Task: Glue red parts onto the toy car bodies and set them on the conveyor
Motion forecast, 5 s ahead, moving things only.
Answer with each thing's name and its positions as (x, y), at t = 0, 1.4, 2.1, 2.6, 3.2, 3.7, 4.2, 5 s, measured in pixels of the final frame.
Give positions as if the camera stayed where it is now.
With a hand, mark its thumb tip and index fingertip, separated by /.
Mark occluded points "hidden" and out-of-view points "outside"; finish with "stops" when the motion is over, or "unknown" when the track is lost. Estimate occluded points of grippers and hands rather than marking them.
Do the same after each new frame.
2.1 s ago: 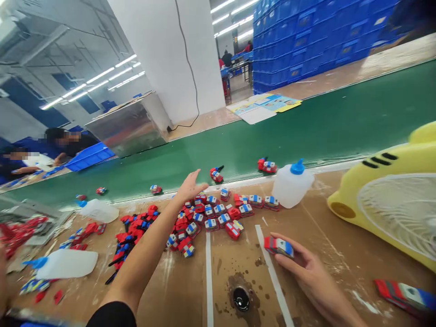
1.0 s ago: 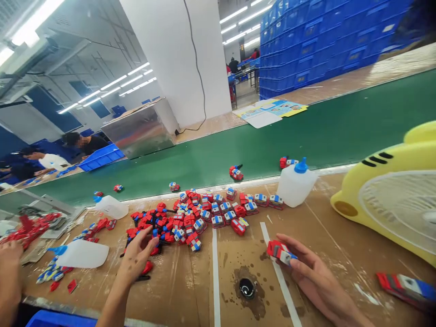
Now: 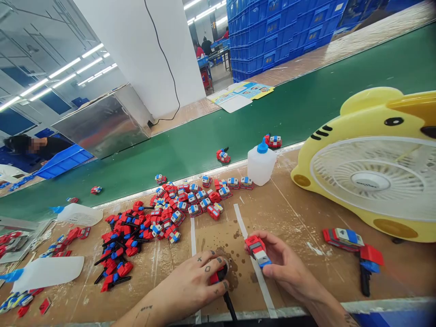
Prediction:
red, white and blue toy car body: (258, 252) (212, 220) (206, 163) (220, 157) stops
red toy part with black rod: (219, 280) (202, 208) (207, 156) (218, 153) stops
red, white and blue toy car body: (161, 179) (161, 179) (161, 179) (177, 174) (151, 244) (204, 261) (237, 258) (251, 248)
red toy part with black rod: hidden hidden hidden (91, 274) (98, 291) (140, 284) (174, 280) (224, 272)
left hand: (219, 288)/(230, 282) (221, 221)/(205, 201) (211, 163)/(206, 149) (110, 268)/(117, 259) (103, 297)/(116, 283) (163, 260)/(166, 257) (163, 282)/(178, 275) (219, 281)/(232, 277)
right hand: (266, 269)/(251, 237) (219, 238)/(219, 219) (232, 214)/(231, 203) (188, 173)/(185, 169) (228, 238)/(225, 221) (240, 266)/(234, 238) (250, 267)/(244, 240) (250, 270)/(248, 241)

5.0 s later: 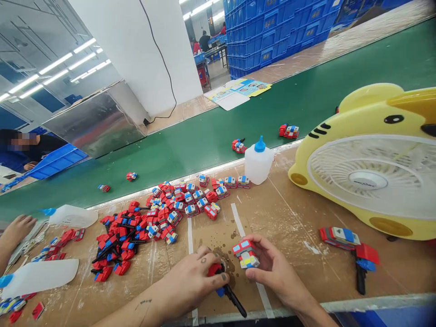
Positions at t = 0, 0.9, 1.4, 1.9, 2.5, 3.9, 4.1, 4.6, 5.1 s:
red, white and blue toy car body: (246, 254) (225, 242) (189, 181) (199, 165) (229, 153) stops
red toy part with black rod: (219, 277) (208, 234) (180, 171) (200, 156) (226, 148) stops
red, white and blue toy car body: (131, 176) (131, 176) (131, 176) (131, 176) (131, 176) (203, 223) (241, 244) (258, 257) (255, 254)
red toy part with black rod: hidden hidden hidden hidden (114, 230) (135, 277) (175, 270) (179, 268) (172, 258)
red, white and blue toy car body: (243, 182) (243, 182) (243, 182) (249, 201) (241, 192) stops
left hand: (215, 283)/(229, 279) (222, 248)/(220, 230) (204, 185)/(191, 170) (206, 165)/(201, 153) (122, 229)/(122, 226) (143, 291)/(157, 254) (172, 277)/(183, 250) (176, 266)/(176, 255) (164, 271)/(169, 254)
right hand: (247, 272)/(244, 242) (226, 253)/(234, 232) (231, 202)/(231, 188) (248, 203)/(243, 196) (233, 196)/(232, 186) (221, 215)/(213, 212) (260, 237)/(245, 230) (272, 251)/(259, 241) (267, 252)/(253, 240)

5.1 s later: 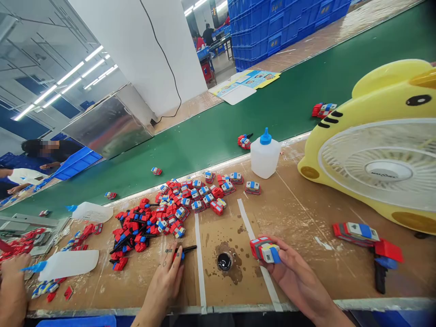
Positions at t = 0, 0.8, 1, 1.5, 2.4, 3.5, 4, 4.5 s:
red, white and blue toy car body: (265, 251) (266, 254) (265, 252) (238, 262) (204, 153) (260, 128) stops
red toy part with black rod: (183, 253) (222, 274) (223, 271) (217, 257) (206, 142) (257, 126) stops
red, white and blue toy car body: (157, 171) (157, 171) (157, 171) (157, 171) (157, 171) (170, 163) (191, 189) (241, 249)
red toy part with black rod: hidden hidden hidden hidden hidden (118, 264) (122, 288) (122, 285)
left hand: (175, 264)/(180, 249) (219, 281)/(233, 277) (218, 278)/(232, 274) (219, 273)/(221, 254) (214, 156)/(209, 147) (120, 266)/(119, 256) (126, 289)/(132, 286) (132, 277)/(134, 275)
right hand: (278, 248)/(264, 237) (280, 254)/(266, 238) (277, 259)/(264, 238) (247, 280)/(239, 249) (251, 189)/(247, 178) (183, 167)/(181, 162) unknown

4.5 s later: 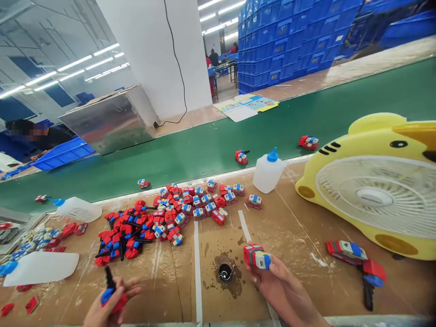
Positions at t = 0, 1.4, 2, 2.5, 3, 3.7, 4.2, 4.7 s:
red, white and blue toy car body: (257, 258) (256, 268) (234, 270) (218, 193) (231, 175) (244, 160) stops
red toy part with black rod: (112, 292) (214, 291) (215, 263) (211, 183) (225, 161) (242, 156) stops
red, white and blue toy car body: (144, 183) (144, 183) (144, 183) (144, 183) (144, 183) (174, 179) (226, 228) (247, 266)
red toy part with black rod: hidden hidden hidden hidden hidden hidden (88, 273) (104, 283)
left hand: (127, 283)/(124, 282) (228, 288)/(244, 282) (223, 271)/(221, 246) (228, 192)/(213, 170) (223, 169)/(219, 152) (88, 272)/(93, 253) (97, 277)/(96, 267) (117, 278)/(126, 268)
right hand: (269, 262)/(253, 246) (273, 278)/(258, 248) (243, 282)/(242, 252) (231, 231)/(238, 210) (235, 218)/(235, 206) (178, 178)/(176, 176) (237, 236)/(232, 224) (263, 273)/(243, 244)

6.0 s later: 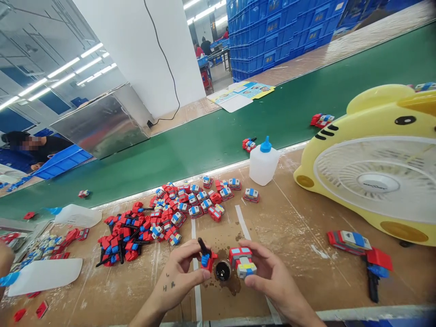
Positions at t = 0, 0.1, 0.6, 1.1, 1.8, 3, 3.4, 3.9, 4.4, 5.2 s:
red, white and blue toy car body: (242, 262) (233, 260) (204, 240) (208, 158) (256, 140) stops
red toy part with black rod: (206, 257) (204, 255) (196, 226) (209, 146) (253, 137) stops
red, white and blue toy car body: (251, 195) (251, 195) (251, 195) (250, 196) (244, 203) (247, 238) (251, 251) (265, 253) (227, 257) (209, 160)
red toy part with black rod: hidden hidden hidden hidden (88, 231) (94, 243) (188, 275) (226, 278) (205, 250) (211, 147)
left hand: (211, 273)/(212, 251) (211, 270)/(212, 249) (222, 251)/(203, 222) (220, 162)/(215, 152) (120, 226)/(122, 214) (118, 239)/(116, 242) (196, 294)/(202, 266) (222, 289)/(235, 285) (213, 265)/(213, 244) (215, 160)/(212, 152)
right hand: (247, 279)/(239, 244) (237, 278)/(234, 243) (220, 249)/(214, 231) (250, 198)/(248, 189) (242, 200)/(241, 193) (259, 249)/(245, 221) (261, 264)/(247, 234) (278, 269)/(263, 237) (233, 274)/(235, 245) (237, 188)/(233, 179)

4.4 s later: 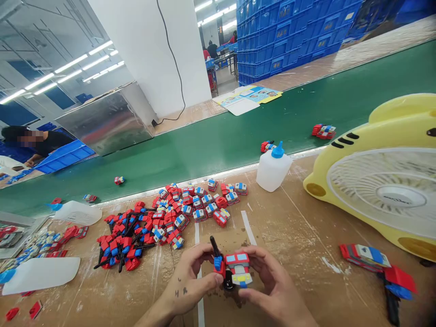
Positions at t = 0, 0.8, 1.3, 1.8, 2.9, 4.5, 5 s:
red, white and blue toy car body: (238, 269) (217, 162) (252, 149) stops
red toy part with black rod: (219, 263) (220, 148) (249, 146) stops
red, white and blue toy car body: (240, 188) (242, 188) (268, 211) (265, 239) (273, 269) (221, 163) (221, 161)
red toy part with black rod: hidden hidden hidden (134, 214) (229, 295) (224, 153) (219, 156)
red, white and blue toy car body: (232, 197) (232, 197) (232, 197) (232, 197) (232, 197) (240, 209) hidden
left hand: (221, 276)/(220, 252) (221, 163)/(219, 154) (181, 179)/(182, 168) (132, 221)/(133, 215) (230, 301)/(236, 296) (224, 164)/(223, 156) (154, 185)/(152, 181)
right hand: (242, 288)/(243, 255) (245, 193)/(240, 183) (261, 216)/(262, 202) (265, 247)/(256, 228) (272, 285)/(265, 253) (242, 211)/(241, 208) unknown

